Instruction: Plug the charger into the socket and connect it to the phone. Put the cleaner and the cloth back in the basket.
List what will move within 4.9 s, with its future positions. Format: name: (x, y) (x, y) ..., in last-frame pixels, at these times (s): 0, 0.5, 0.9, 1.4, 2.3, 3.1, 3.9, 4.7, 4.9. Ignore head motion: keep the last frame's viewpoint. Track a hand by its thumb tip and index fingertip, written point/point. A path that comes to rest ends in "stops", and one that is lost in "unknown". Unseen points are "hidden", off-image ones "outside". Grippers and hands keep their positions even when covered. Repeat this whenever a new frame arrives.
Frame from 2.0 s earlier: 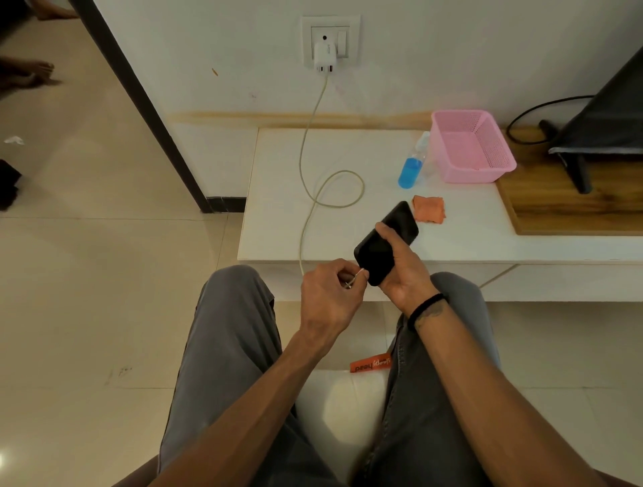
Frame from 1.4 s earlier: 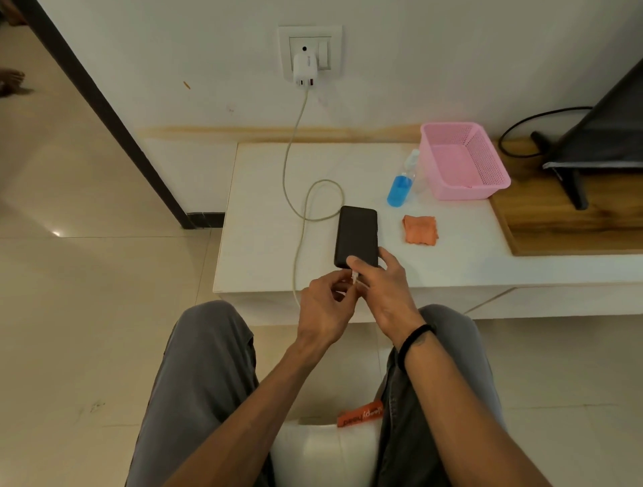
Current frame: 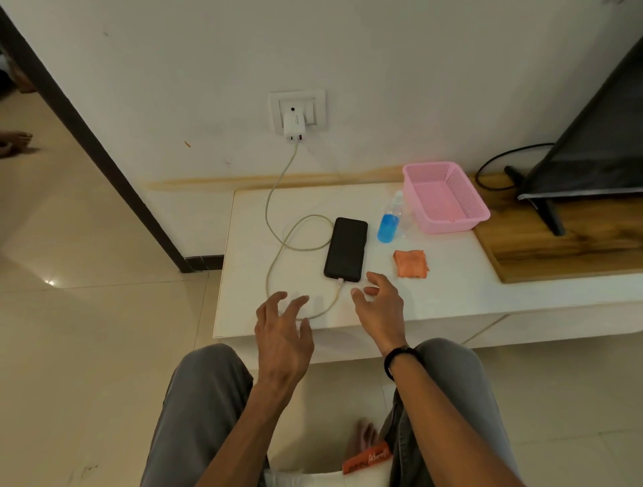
spray bottle of blue cleaner: (390, 221) (390, 221) (390, 221) (370, 222) (349, 211) (358, 218) (354, 216) (364, 208) (390, 197)
left hand: (306, 323)/(305, 300) (347, 293)/(348, 277) (355, 238)/(354, 225) (375, 225)/(369, 202) (363, 201)/(353, 195) (370, 215)/(363, 203) (359, 231)/(356, 207) (376, 210)/(360, 183) (384, 208)/(374, 184)
right hand: (356, 287)/(369, 272) (387, 245)/(404, 234) (381, 215)/(401, 200) (366, 208)/(377, 199) (370, 230)/(370, 217) (385, 192)/(386, 193) (342, 218)/(367, 188) (365, 196)/(388, 179) (397, 184)/(409, 182)

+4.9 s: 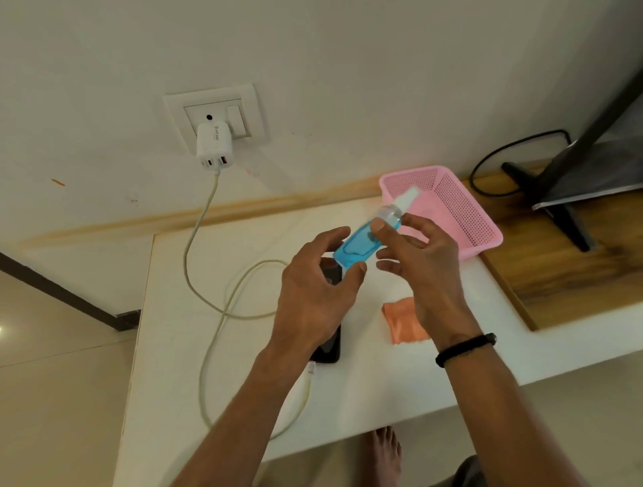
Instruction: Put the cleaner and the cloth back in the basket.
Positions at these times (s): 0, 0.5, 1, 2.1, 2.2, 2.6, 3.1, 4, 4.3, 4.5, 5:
spray bottle of blue cleaner: (370, 234) (446, 210) (419, 209) (425, 213) stops
folded orange cloth: (405, 320) (405, 320) (405, 320) (403, 323) (393, 301) (455, 234) (432, 240) stops
left hand: (363, 259)/(344, 221) (373, 258)/(367, 235) (366, 252)/(357, 233) (372, 267)/(363, 249) (373, 268)/(364, 249) (376, 268)/(368, 252) (371, 269)/(364, 252) (347, 258)/(339, 241) (302, 232)/(295, 212) (251, 213)/(235, 188) (187, 215)/(170, 192)
right hand: (378, 219)/(395, 209) (434, 212)/(467, 199) (409, 211)/(431, 192) (405, 306)/(414, 294) (394, 290)/(407, 286) (463, 221)/(497, 216) (446, 234)/(441, 258) (409, 222)/(415, 246) (345, 209)/(350, 221) (289, 214)/(293, 179) (259, 196)/(245, 137)

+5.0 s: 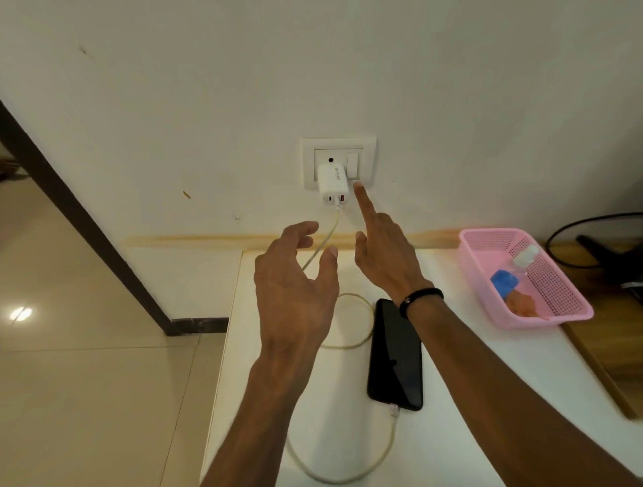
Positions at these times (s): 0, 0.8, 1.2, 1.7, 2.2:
left hand: (331, 245)/(316, 222) (317, 238)/(306, 221) (345, 279)/(348, 285) (376, 389)/(369, 397) (389, 403)/(384, 410)
right hand: (361, 234)/(364, 182) (348, 239)/(359, 179) (387, 293)/(393, 261) (425, 423)/(435, 386) (432, 421)/(440, 395)

